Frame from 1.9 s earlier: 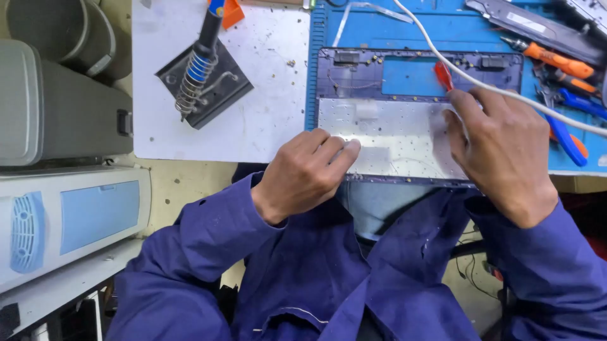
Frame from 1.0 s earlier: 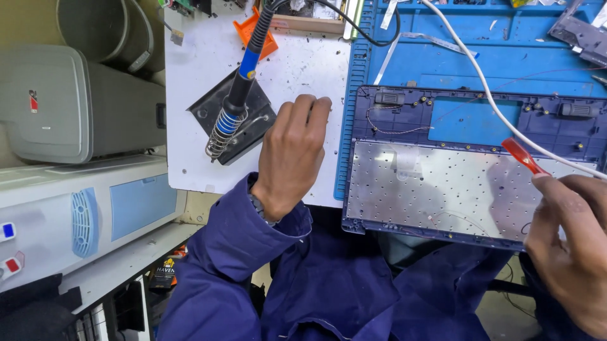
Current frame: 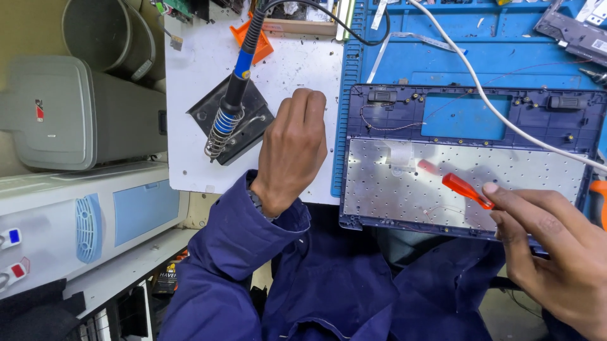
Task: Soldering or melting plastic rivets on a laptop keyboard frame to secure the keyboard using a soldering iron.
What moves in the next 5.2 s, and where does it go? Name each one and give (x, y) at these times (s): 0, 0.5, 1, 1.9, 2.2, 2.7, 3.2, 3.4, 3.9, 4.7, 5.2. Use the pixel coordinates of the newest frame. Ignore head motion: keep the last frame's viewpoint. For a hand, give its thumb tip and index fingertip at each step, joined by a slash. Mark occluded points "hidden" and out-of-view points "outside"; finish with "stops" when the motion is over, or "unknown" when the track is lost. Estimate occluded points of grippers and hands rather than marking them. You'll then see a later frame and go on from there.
small red-handled screwdriver: (469, 191) (479, 242) (443, 263) (365, 320) (377, 289) (364, 267) (361, 243) (357, 241) (351, 242) (366, 250) (368, 251)
tiny brass threaded insert: hidden (387, 218) (343, 225) (347, 246) (355, 240) (349, 233) (348, 209) (343, 208) (341, 207) (349, 214) (340, 211)
left hand: (304, 110)/(319, 109) (374, 221)/(382, 221) (342, 228)/(344, 219) (346, 250)/(347, 241) (352, 243)/(356, 228) (348, 234)/(351, 213) (340, 217)/(338, 202) (329, 204)/(330, 208) (326, 201)/(329, 210) (337, 215)/(336, 211) (332, 207)/(333, 212)
right hand: (502, 216)/(492, 183) (507, 247)/(484, 223) (457, 262)/(439, 248) (340, 272)/(352, 279) (361, 244)/(364, 236) (364, 233)/(358, 228) (358, 209)/(360, 208) (351, 210)/(355, 207) (350, 210)/(353, 209) (359, 221)/(365, 217) (359, 224)/(367, 214)

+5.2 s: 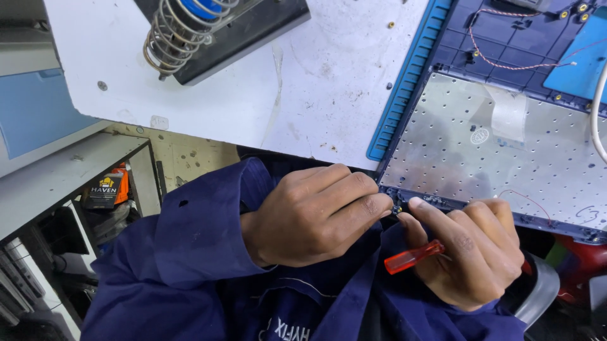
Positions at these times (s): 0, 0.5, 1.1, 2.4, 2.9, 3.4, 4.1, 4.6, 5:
small red-handled screwdriver: (415, 256) (407, 256) (403, 243) (457, 264) (481, 254) (585, 253) (519, 212) (531, 143) (529, 128)
tiny brass threaded insert: (397, 208) (395, 210) (394, 196) (408, 206) (405, 177) (439, 174) (424, 152) (422, 150) (431, 156)
left hand: (388, 203)/(381, 204) (390, 202)/(381, 207) (383, 193)/(386, 190) (403, 204)/(397, 205) (399, 179)/(399, 180) (426, 178)/(440, 162) (429, 160)/(430, 139) (428, 159)/(428, 137) (429, 161)/(428, 150)
right hand: (404, 213)/(418, 202) (402, 213)/(405, 204) (396, 199)/(399, 200) (467, 224)/(467, 210) (483, 197)/(485, 200) (551, 233)/(561, 200) (488, 166)/(495, 169) (548, 128)/(500, 119) (524, 182)/(492, 173)

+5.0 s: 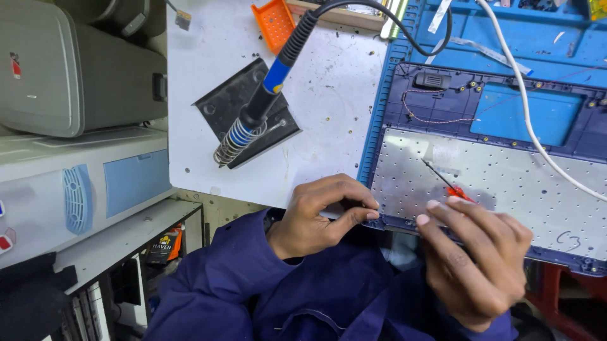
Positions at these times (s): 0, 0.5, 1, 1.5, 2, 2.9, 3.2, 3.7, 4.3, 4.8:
tiny brass threaded insert: (377, 210) (364, 202) (402, 229) (405, 216) (404, 220) (407, 220) (410, 221) (404, 222) hidden hidden
left hand: (378, 214)/(374, 207) (357, 195)/(363, 192) (398, 232)/(396, 219) (400, 220)/(397, 209) (403, 222)/(399, 212) (397, 221)/(395, 211) (377, 208)/(396, 209) (401, 224)/(401, 212) (334, 124)/(340, 120) (335, 121)/(341, 115)
right hand: (433, 226)/(417, 221) (425, 225)/(426, 229) (409, 237)/(422, 238) (408, 222)/(418, 219) (410, 222)/(413, 221) (410, 220)/(411, 219) (415, 214)/(414, 218) (412, 221)/(410, 227) (441, 245)/(436, 241) (454, 247)/(446, 246)

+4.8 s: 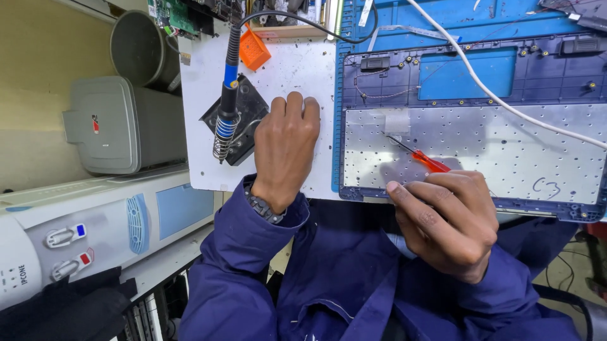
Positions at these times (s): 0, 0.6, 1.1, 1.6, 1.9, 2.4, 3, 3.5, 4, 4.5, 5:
tiny screw with brass insert and plastic fragment: hidden (356, 175) (373, 183) (381, 189) (379, 188) (376, 188) (371, 190) (372, 188) (375, 187) (373, 188) (370, 192)
left hand: (303, 111)/(306, 104) (351, 205)/(373, 141) (364, 197)/(377, 148) (371, 190)/(373, 184) (369, 191)/(371, 184) (368, 190)/(370, 186) (365, 189)/(364, 187) (365, 189)/(367, 186) (368, 190)/(368, 187) (364, 187)/(364, 186) (362, 192)/(362, 193)
right hand: (393, 189)/(388, 189) (377, 181)/(374, 176) (377, 181)/(381, 175) (382, 189)/(391, 185) (380, 187)/(390, 185) (376, 188)/(383, 185) (371, 186)/(377, 186) (374, 184)/(377, 185) (375, 187)/(383, 186) (377, 184)/(385, 188) (371, 189)/(380, 194)

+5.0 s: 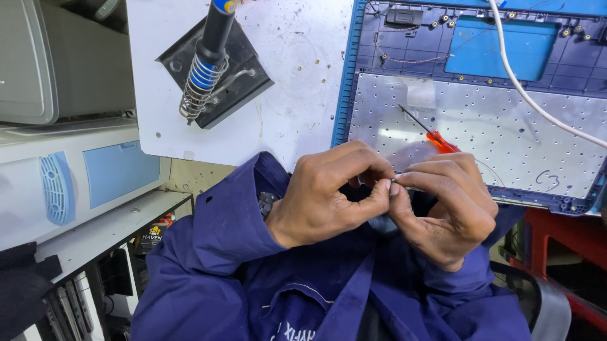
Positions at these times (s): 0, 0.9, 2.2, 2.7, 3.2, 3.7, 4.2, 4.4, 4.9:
small red-handled screwdriver: (434, 137) (434, 137) (435, 215) (434, 220) (416, 185) (408, 173) (408, 168) (410, 167) (413, 165)
tiny screw with brass insert and plastic fragment: (394, 180) (402, 178) (394, 163) (391, 160) (391, 159) (387, 155) (387, 149) (388, 148) hidden
left hand: (387, 180)/(388, 180) (393, 175)/(402, 172) (392, 168)/(388, 158) (392, 165)/(392, 151) (390, 162)/(390, 151) (381, 154)/(386, 150) (386, 156)/(389, 144) (385, 153)/(387, 146) (312, 65)/(330, 61)
right hand: (392, 175)/(401, 181) (404, 177)/(404, 177) (420, 192)/(416, 175) (418, 190)/(414, 176) (415, 183)/(414, 173) (418, 177)/(410, 166) (425, 177)/(416, 163) (425, 175)/(418, 162) (429, 172)/(424, 163)

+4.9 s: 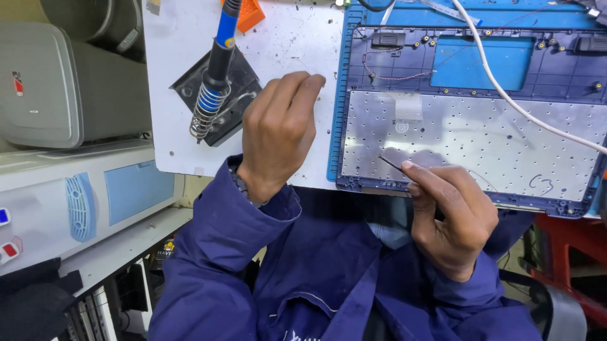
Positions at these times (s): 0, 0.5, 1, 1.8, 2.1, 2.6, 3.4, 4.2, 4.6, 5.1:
small red-handled screwdriver: (402, 170) (406, 171) (407, 173) (397, 188) (400, 186) (407, 185) (412, 183) (422, 174) stops
left hand: (304, 83)/(319, 80) (307, 76)/(334, 60) (380, 162)/(390, 145) (373, 174)/(375, 178) (377, 172)/(376, 173) (322, 97)/(342, 92) (354, 122)/(363, 106) (297, 85)/(311, 83) (290, 90)/(305, 91) (290, 92)/(299, 94)
right hand: (416, 176)/(411, 168) (420, 177)/(414, 169) (422, 178)/(415, 171) (419, 182)/(406, 182) (416, 183)/(408, 181) (422, 187)/(416, 181) (423, 185)/(420, 178) (437, 174)/(434, 170) stops

